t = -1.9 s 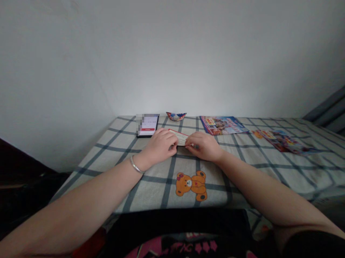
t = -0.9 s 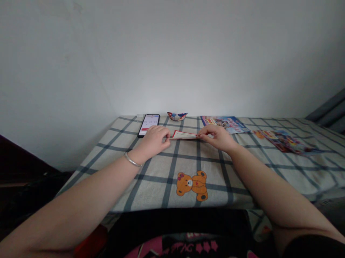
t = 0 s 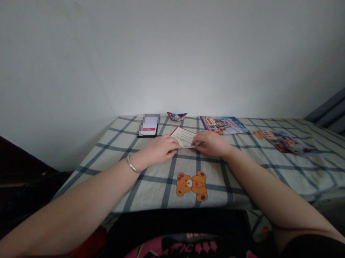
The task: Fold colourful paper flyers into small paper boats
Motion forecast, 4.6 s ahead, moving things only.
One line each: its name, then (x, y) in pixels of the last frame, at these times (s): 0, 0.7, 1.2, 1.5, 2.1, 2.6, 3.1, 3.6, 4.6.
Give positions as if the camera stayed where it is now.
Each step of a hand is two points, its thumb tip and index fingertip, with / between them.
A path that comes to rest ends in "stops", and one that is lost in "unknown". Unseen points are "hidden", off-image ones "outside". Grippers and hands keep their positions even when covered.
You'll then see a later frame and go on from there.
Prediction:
red and white paper flyer: (184, 139) (188, 144) (191, 149) (191, 149) (189, 149) (189, 149) (189, 150) (191, 146) (192, 144)
left hand: (175, 152)/(182, 150) (175, 149)/(180, 146) (176, 150)/(182, 145) (176, 151)/(184, 147) (176, 147)/(182, 140) (177, 148)/(183, 146) (178, 146)/(183, 145) (180, 155)/(186, 152) (178, 151)/(183, 142)
right hand: (196, 147)/(193, 147) (199, 154)/(199, 158) (200, 156)/(200, 158) (195, 150)/(195, 153) (189, 144)/(189, 144) (190, 143)/(189, 143) (188, 143)/(190, 144) (195, 138)/(194, 140) (193, 138)/(192, 139)

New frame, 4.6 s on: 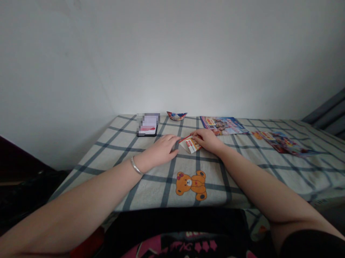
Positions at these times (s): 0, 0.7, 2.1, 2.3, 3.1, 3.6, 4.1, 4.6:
red and white paper flyer: (191, 144) (188, 149) (187, 146) (186, 146) (185, 145) (185, 147) stops
left hand: (178, 150)/(183, 142) (179, 146)/(184, 144) (177, 141)/(178, 137) (177, 141)/(178, 138) (173, 138)/(176, 138) (174, 142)/(175, 142) (174, 142)/(174, 143) (177, 147)/(177, 146)
right hand: (193, 138)/(192, 139) (190, 140)/(189, 142) (190, 141)/(191, 142) (190, 140)/(191, 142) (193, 140)/(192, 139) (193, 143)/(190, 143) (192, 143)/(190, 142) (190, 147)/(188, 145)

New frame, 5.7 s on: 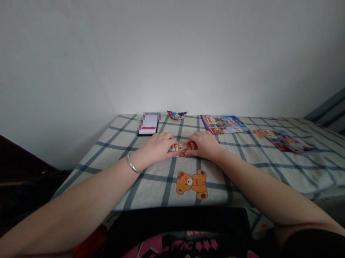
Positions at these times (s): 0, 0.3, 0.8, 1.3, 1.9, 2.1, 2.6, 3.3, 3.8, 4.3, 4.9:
red and white paper flyer: (183, 148) (183, 149) (183, 145) (182, 144) (183, 142) (183, 142) (185, 142) (186, 142) (187, 142) (186, 141) (184, 138)
left hand: (176, 153)/(175, 145) (174, 154)/(175, 145) (177, 150)/(178, 142) (177, 146)/(180, 140) (176, 149)/(181, 151) (177, 149)/(180, 151) (176, 149)/(180, 151) (174, 149)/(180, 151) (166, 148)/(176, 153) (170, 144)/(178, 141) (173, 144)/(179, 129)
right hand: (185, 152)/(190, 144) (185, 154)/(190, 144) (188, 146)/(188, 141) (187, 143)/(186, 140) (187, 147)/(183, 149) (189, 148)/(183, 150) (201, 145)/(197, 148) (204, 145)/(200, 148) (205, 145)/(202, 148) (203, 144)/(200, 147) (198, 142)/(196, 135)

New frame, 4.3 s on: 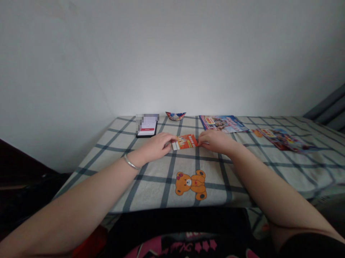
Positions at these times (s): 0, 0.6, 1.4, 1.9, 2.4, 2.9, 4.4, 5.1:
left hand: (169, 145)/(177, 142) (172, 145)/(177, 130) (177, 147)/(184, 128) (179, 151)/(182, 150) (177, 153)/(182, 150) (176, 151)/(180, 151) (179, 155)/(180, 158) (178, 155)/(183, 156)
right hand: (202, 144)/(199, 147) (197, 142)/(195, 135) (199, 137)/(196, 136) (199, 135)/(195, 132) (195, 144)/(188, 146) (192, 158)/(186, 154) (188, 143)/(189, 144) (189, 143)/(190, 144)

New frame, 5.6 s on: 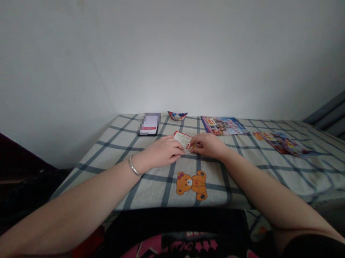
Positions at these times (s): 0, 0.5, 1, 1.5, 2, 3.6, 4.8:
left hand: (180, 156)/(185, 156) (178, 155)/(185, 156) (181, 159)/(186, 152) (182, 160)/(187, 152) (182, 160)/(185, 153) (182, 156)/(183, 156) (180, 153)/(182, 149)

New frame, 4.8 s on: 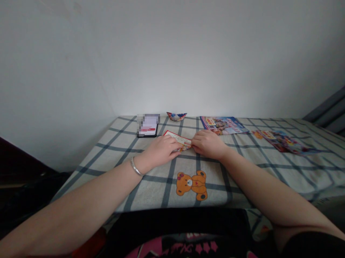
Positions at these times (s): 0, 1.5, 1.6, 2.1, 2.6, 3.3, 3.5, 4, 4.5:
red and white paper flyer: (180, 141) (179, 140) (178, 139) (182, 135) (182, 135) (182, 133) (182, 134) (183, 137) (185, 139)
left hand: (179, 153)/(182, 149) (180, 153)/(178, 150) (180, 151)/(178, 149) (173, 139)/(175, 138) (175, 140)/(174, 133) (172, 137)/(166, 115) (172, 137)/(165, 115) (169, 136)/(171, 121) (180, 151)/(188, 145)
right hand: (193, 146)/(194, 147) (190, 147)/(191, 148) (190, 146)/(189, 147) (193, 140)/(191, 124) (191, 143)/(189, 127) (195, 136)/(194, 134) (195, 135)/(195, 134) (197, 136)/(199, 137) (197, 139)/(199, 139)

